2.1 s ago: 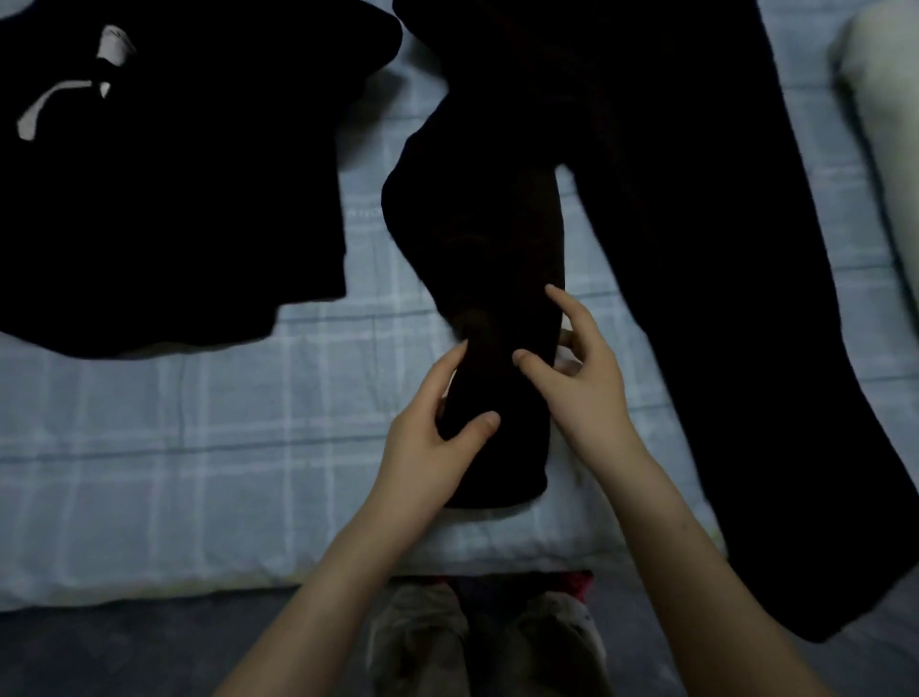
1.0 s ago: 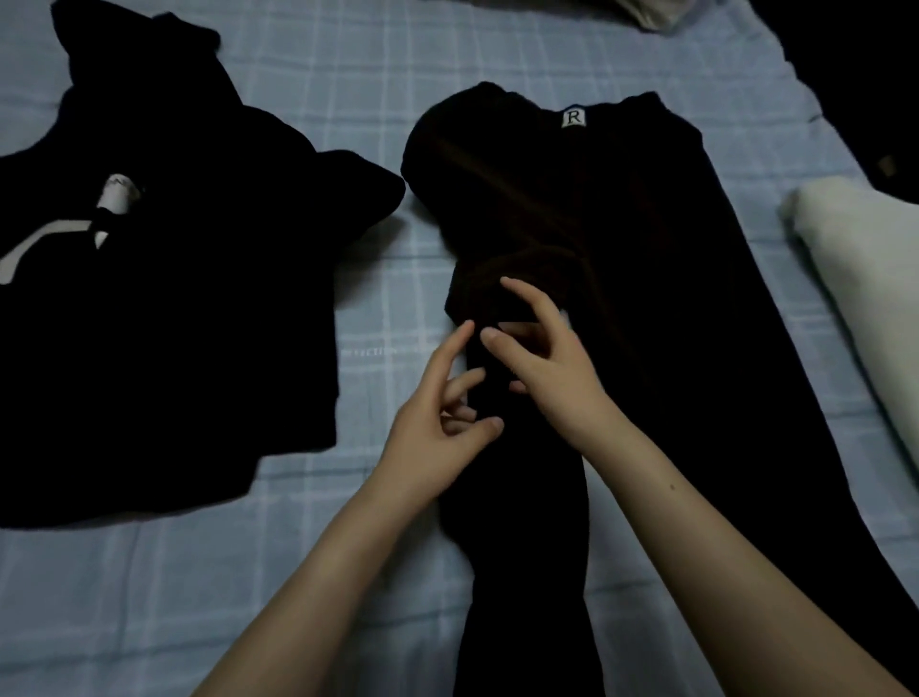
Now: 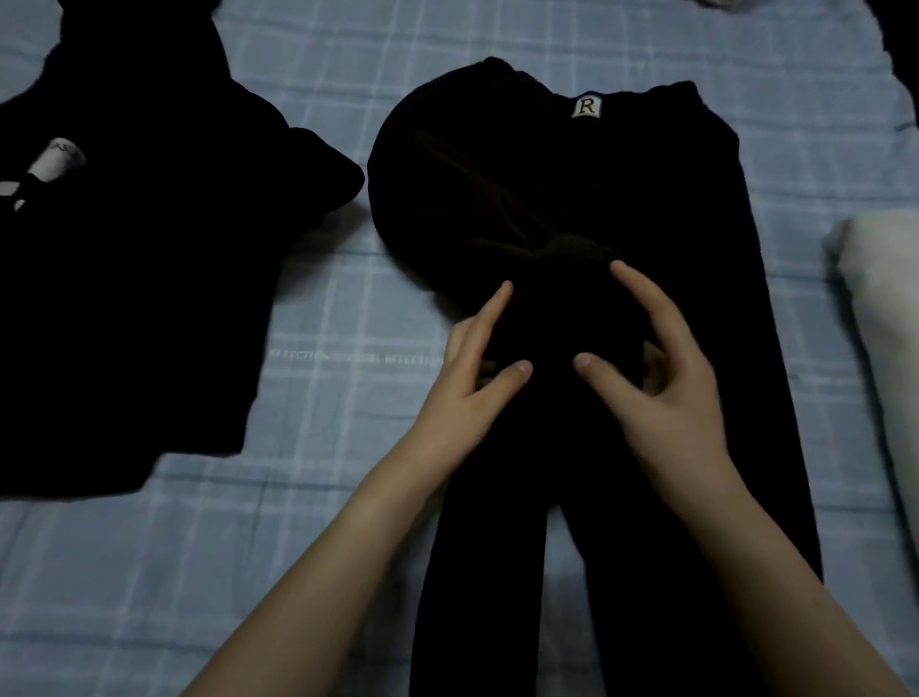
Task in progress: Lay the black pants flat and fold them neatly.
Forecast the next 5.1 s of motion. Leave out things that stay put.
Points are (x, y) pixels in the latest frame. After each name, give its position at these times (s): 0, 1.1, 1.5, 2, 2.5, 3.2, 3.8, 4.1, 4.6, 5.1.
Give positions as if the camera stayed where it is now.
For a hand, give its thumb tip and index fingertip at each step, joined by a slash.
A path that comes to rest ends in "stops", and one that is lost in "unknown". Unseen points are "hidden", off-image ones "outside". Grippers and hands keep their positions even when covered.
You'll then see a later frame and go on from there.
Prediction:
black pants: (589, 316) (585, 352) (580, 360) (561, 366) (546, 383) (529, 376) (511, 374) (516, 375) (654, 440) (602, 411)
left hand: (526, 360)/(511, 280) (513, 323)/(447, 245) (411, 357)/(384, 291) (322, 577)/(335, 473) outside/(215, 602) (180, 662)/(200, 587) (227, 531)/(255, 460) (264, 531)/(290, 439) (618, 581)/(623, 449) (782, 587)/(766, 487)
right hand: (577, 357)/(611, 266) (656, 340)/(684, 279) (553, 429)/(585, 315) (389, 610)/(412, 518) outside/(322, 681) outside outside/(174, 598) outside/(193, 647) outside outside

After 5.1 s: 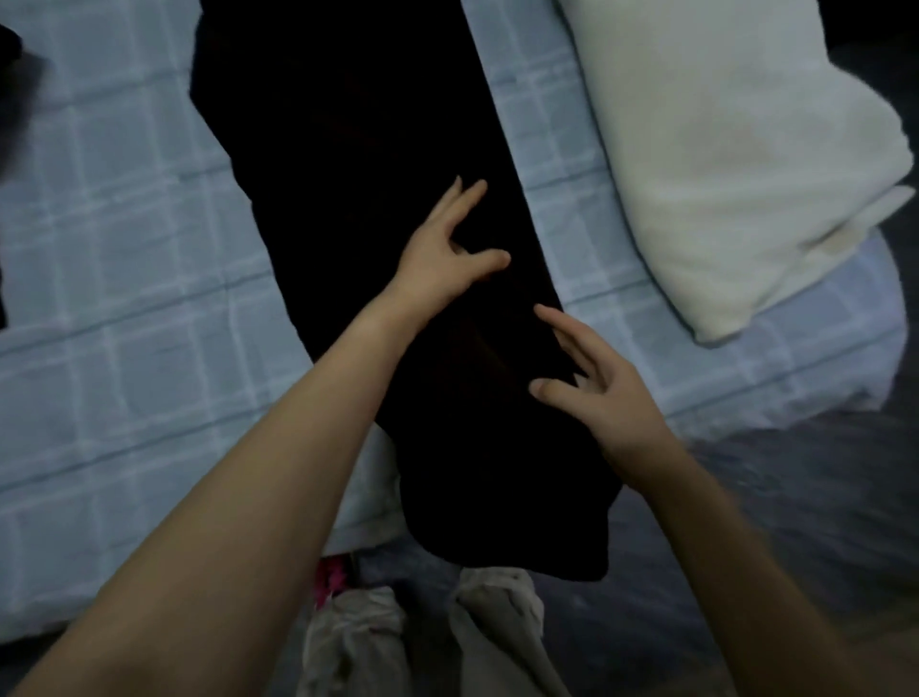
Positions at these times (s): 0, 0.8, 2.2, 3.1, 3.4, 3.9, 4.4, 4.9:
black pants: (395, 201) (415, 240) (418, 264) (403, 188) (403, 188) (403, 188) (381, 146) (371, 104)
left hand: (504, 259)/(480, 183) (409, 400)/(348, 356) (447, 539)/(390, 459) (415, 300)/(389, 250) (392, 273)/(385, 237) (330, 74)/(320, 34) outside outside
right hand: (529, 383)/(530, 313) (558, 387)/(563, 334) (532, 513)/(544, 409) (459, 286)/(452, 232) (451, 248)/(444, 205) (407, 68)/(403, 15) outside outside

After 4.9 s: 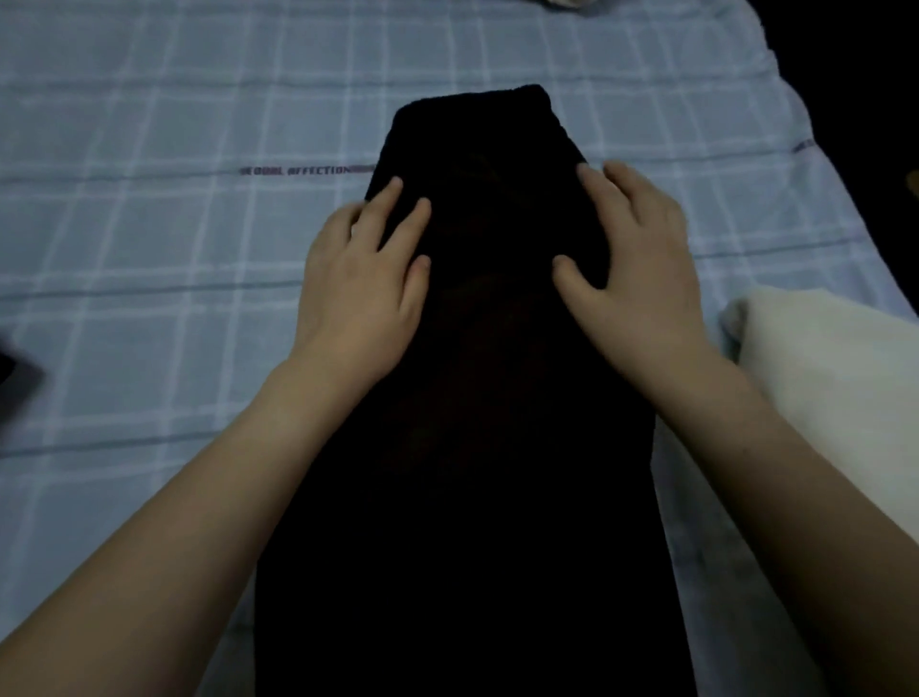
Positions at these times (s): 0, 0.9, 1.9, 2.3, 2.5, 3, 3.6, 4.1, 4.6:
black pants: (474, 489) (495, 561) outside outside outside outside (491, 616) (490, 501) (491, 526)
left hand: (418, 253)/(412, 196) (477, 463)/(467, 389) outside outside outside unknown
right hand: (557, 250)/(577, 167) (539, 471)/(541, 399) outside outside outside unknown

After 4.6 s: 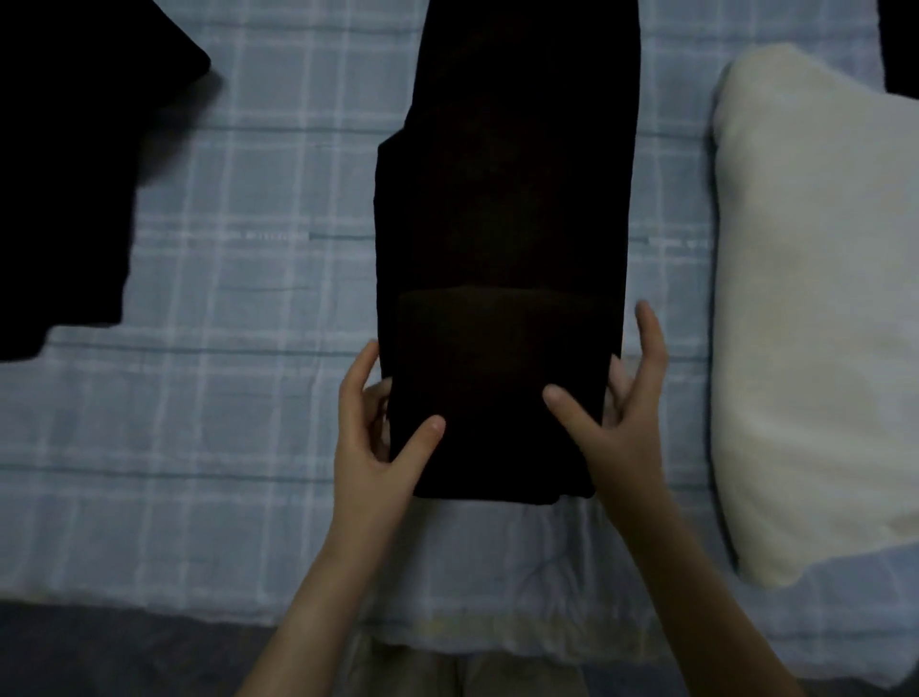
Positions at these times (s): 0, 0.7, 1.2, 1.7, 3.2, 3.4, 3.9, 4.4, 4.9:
black pants: (510, 230) (509, 216) (506, 217) (506, 217) (506, 217) (506, 217) (509, 188) (516, 174) (507, 318)
left hand: (444, 425)/(382, 344) (392, 127)/(424, 104) (490, 243)/(489, 197) (453, 298)/(438, 238) (474, 11)/outside outside outside outside (466, 206)/(475, 146)
right hand: (544, 393)/(632, 308) (655, 162)/(659, 153) (521, 238)/(526, 186) (561, 292)/(583, 231) outside outside outside outside (593, 225)/(589, 170)

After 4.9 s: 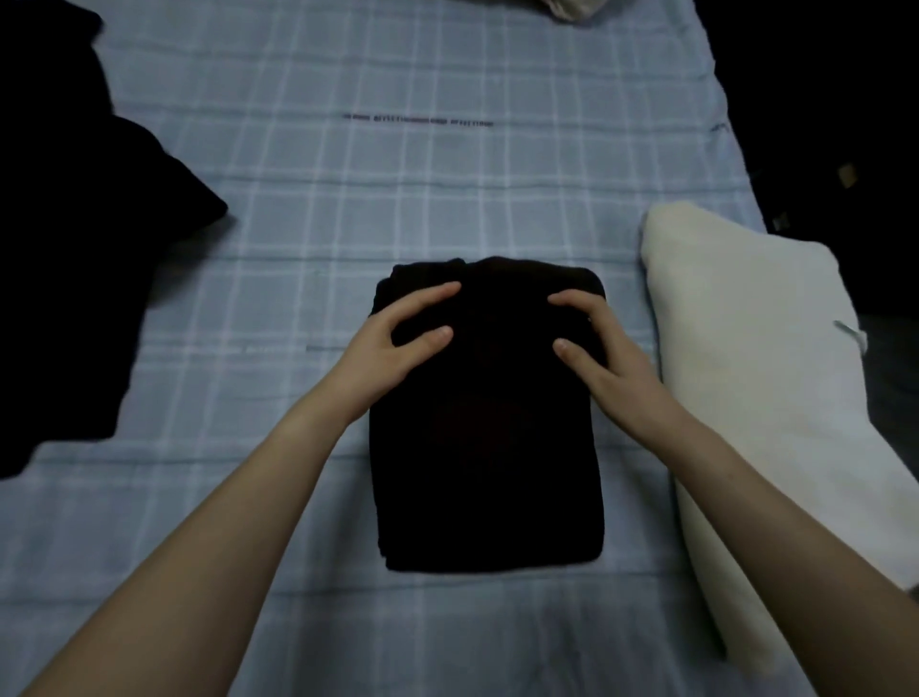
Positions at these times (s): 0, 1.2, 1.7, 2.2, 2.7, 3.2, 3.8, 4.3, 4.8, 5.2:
black pants: (488, 417) (493, 414) (493, 414) (494, 411) (527, 550) (783, 551) (735, 329) (697, 318) stops
left hand: (452, 330)/(457, 284) (452, 520)/(484, 464) (467, 409)/(460, 356) (455, 423)/(387, 374) (463, 579)/(439, 464) outside/(906, 468) (792, 322)/(759, 258) (782, 313)/(777, 253) (752, 342)/(743, 290) outside
right hand: (556, 342)/(548, 303) (581, 412)/(565, 366) (527, 413)/(529, 362) (549, 440)/(589, 388) (652, 593)/(690, 492) outside (912, 333)/outside (854, 283)/(849, 231) (803, 327)/(797, 279) outside

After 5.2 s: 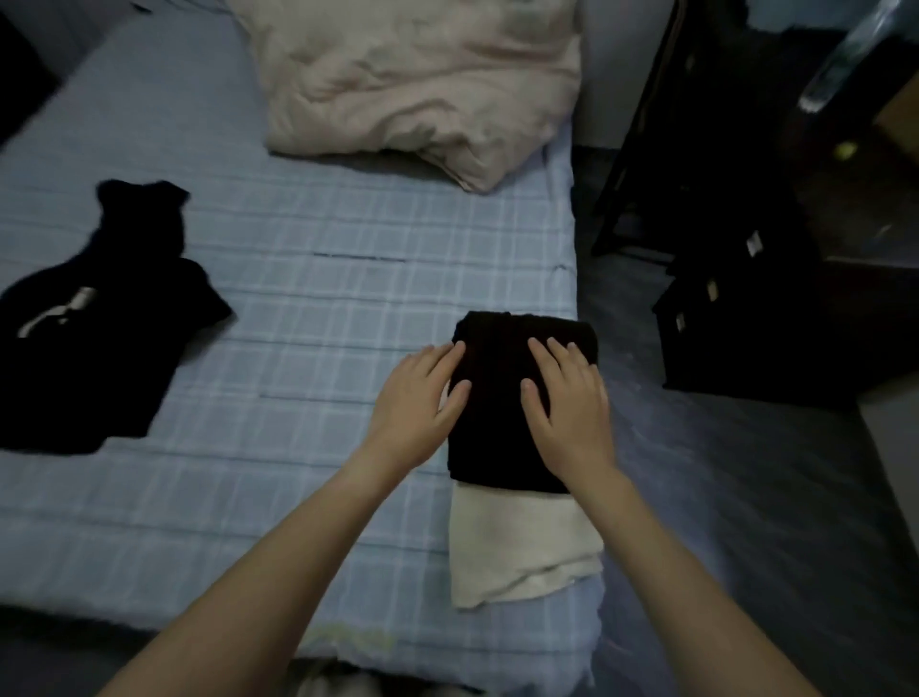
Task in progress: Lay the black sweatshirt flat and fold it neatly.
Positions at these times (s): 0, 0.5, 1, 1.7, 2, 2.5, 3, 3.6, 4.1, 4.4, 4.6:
black sweatshirt with white print: (101, 331) (101, 331) (101, 331) (101, 331) (101, 331) (101, 331) (101, 331) (133, 346) (102, 351) (100, 351) (127, 356)
left hand: (464, 379)/(458, 344) (249, 656)/(258, 591) outside outside outside outside (64, 350)/(69, 328) (61, 349)/(69, 328) outside/(2, 339) outside outside
right hand: (529, 379)/(535, 343) (363, 598)/(377, 528) (166, 607)/(195, 546) outside outside (17, 325)/(33, 297) (106, 353)/(122, 327) (104, 353)/(123, 330) (82, 381)/(100, 371) (49, 393)/(85, 373) (54, 381)/(78, 353)

